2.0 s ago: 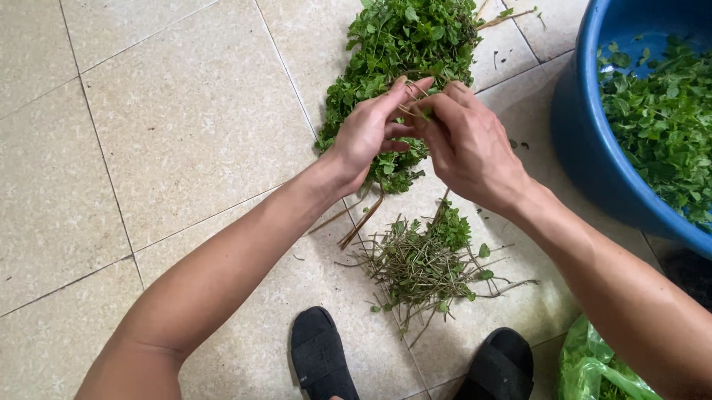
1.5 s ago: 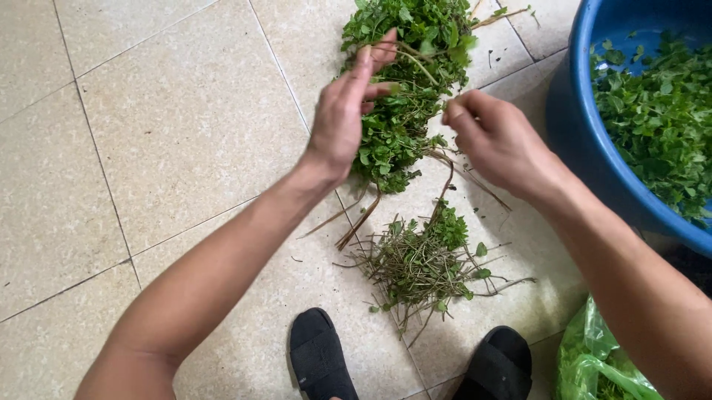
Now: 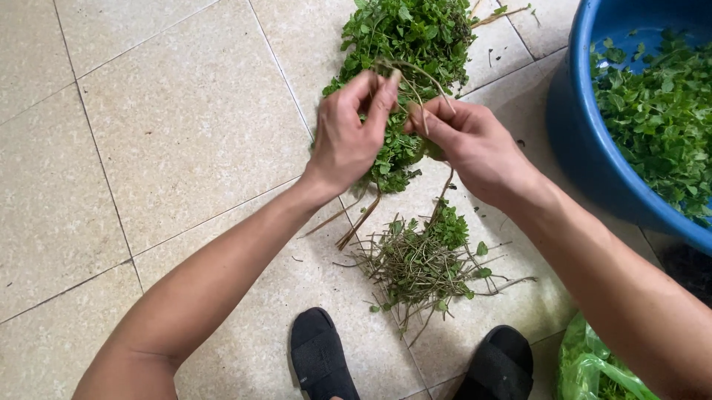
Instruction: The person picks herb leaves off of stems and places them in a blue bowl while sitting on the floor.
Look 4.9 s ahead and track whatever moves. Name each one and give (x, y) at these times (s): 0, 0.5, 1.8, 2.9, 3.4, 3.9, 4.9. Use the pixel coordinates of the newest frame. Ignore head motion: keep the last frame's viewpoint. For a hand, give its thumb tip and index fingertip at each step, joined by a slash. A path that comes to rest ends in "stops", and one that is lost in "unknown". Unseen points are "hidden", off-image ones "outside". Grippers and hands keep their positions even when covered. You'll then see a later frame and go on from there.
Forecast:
curved herb stem: (414, 71) (396, 70) hidden hidden hidden hidden hidden
handful of picked herb leaves: (434, 148) (489, 108) (484, 135) hidden hidden hidden (484, 136)
small herb sprig: hidden hidden hidden (385, 100) (398, 99) (407, 105) hidden
left hand: (393, 86)/(390, 113) (367, 79)/(367, 107) (410, 262)/(407, 239) (376, 88)/(370, 93) (388, 90)/(383, 102) (405, 96)/(399, 105) (427, 197)/(425, 196)
right hand: (421, 113)/(410, 129) (460, 86)/(453, 105) (485, 107)/(476, 125) (440, 124)/(420, 121) (422, 108)/(403, 106) (412, 107)/(411, 123) (477, 104)/(472, 122)

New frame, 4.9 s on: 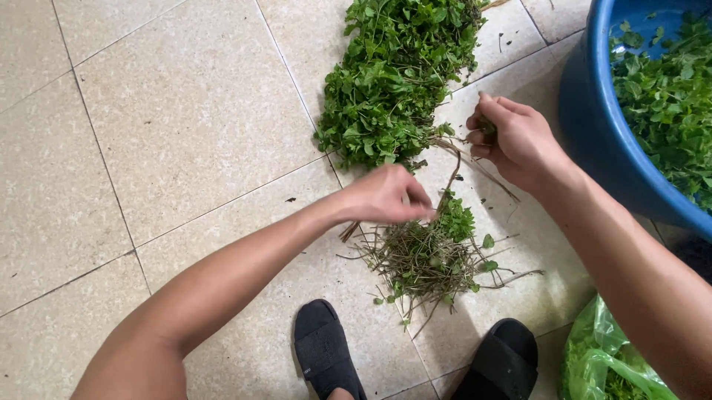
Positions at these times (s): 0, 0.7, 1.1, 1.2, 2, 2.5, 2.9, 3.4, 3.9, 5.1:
handful of picked herb leaves: (487, 129) hidden hidden hidden hidden hidden hidden (470, 117) (471, 123) (482, 90)
small herb sprig: hidden (421, 109) (425, 114) (428, 119) (418, 133) (410, 129) (439, 114) (406, 97) hidden hidden
left hand: (428, 192)/(426, 190) (413, 103)/(410, 108) (423, 102)/(425, 107) (425, 109)/(423, 114) (414, 121)/(413, 128) (411, 121)/(408, 123) (433, 114)/(431, 117) (408, 105)/(403, 73) (414, 130)/(437, 129) (414, 125)/(417, 126)
right hand: (481, 95)/(475, 114) (454, 119)/(434, 123) (435, 113)/(421, 122) (433, 116)/(421, 127) (425, 138)/(418, 160) (419, 136)/(418, 154) (430, 125)/(424, 141) (471, 112)/(451, 114) (478, 111)/(457, 114) (448, 81)/(450, 92)

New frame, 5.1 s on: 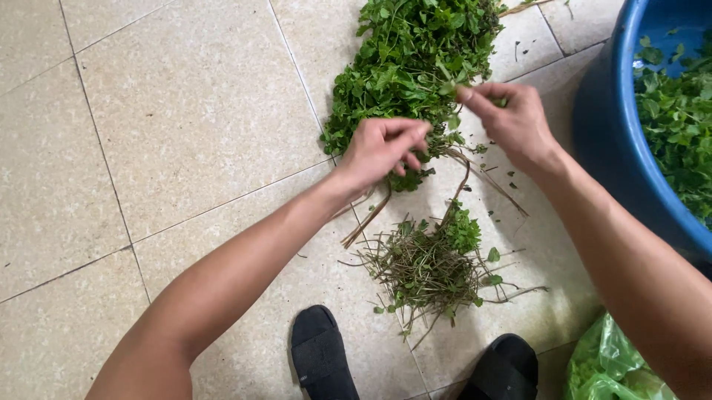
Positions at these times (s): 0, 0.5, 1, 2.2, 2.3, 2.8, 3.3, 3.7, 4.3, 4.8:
handful of picked herb leaves: (497, 102) (449, 152) (469, 146) (478, 160) (477, 161) (480, 169) hidden hidden hidden hidden
small herb sprig: (449, 87) (424, 111) (417, 122) hidden hidden hidden hidden hidden hidden hidden
small herb sprig: hidden hidden hidden hidden hidden hidden (417, 102) (420, 115) (433, 115) (428, 118)
left hand: (426, 136)/(428, 135) (417, 102)/(422, 109) (404, 109)/(424, 116) (413, 145)/(411, 144) (410, 140)/(413, 143) (407, 137)/(406, 138) (412, 111)/(413, 107) (425, 129)/(426, 124) (414, 125)/(415, 113) (430, 107)/(433, 113)
right hand: (462, 92)/(464, 102) (445, 124)/(427, 143) (468, 109)/(457, 130) (461, 137)/(447, 147) (460, 137)/(446, 147) (462, 143)/(446, 152) (459, 120)/(438, 125) (431, 121)/(423, 113) (438, 135)/(419, 132) (432, 126)/(424, 142)

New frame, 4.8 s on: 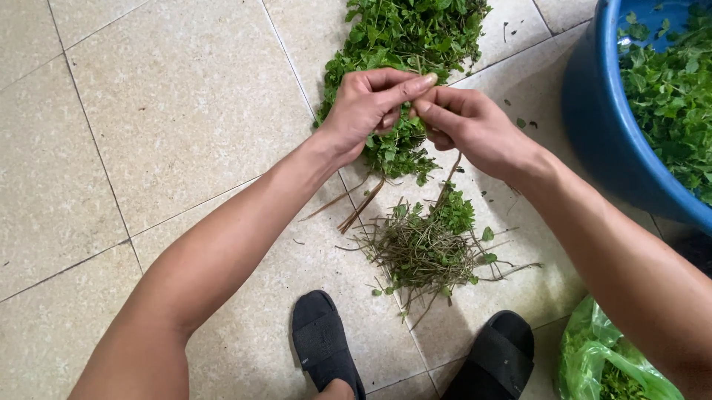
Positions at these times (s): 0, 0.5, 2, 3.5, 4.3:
long leafy herb stem: hidden hidden (425, 120) (415, 87) (423, 82)
left hand: (419, 82)/(423, 89) (432, 206)/(434, 203) (420, 61)/(424, 61) (411, 58)/(407, 50) (416, 73)/(421, 67)
right hand: (422, 101)/(414, 118) (479, 93)/(474, 109) (426, 84)/(420, 95) (425, 106)/(422, 117) (433, 92)/(427, 112)

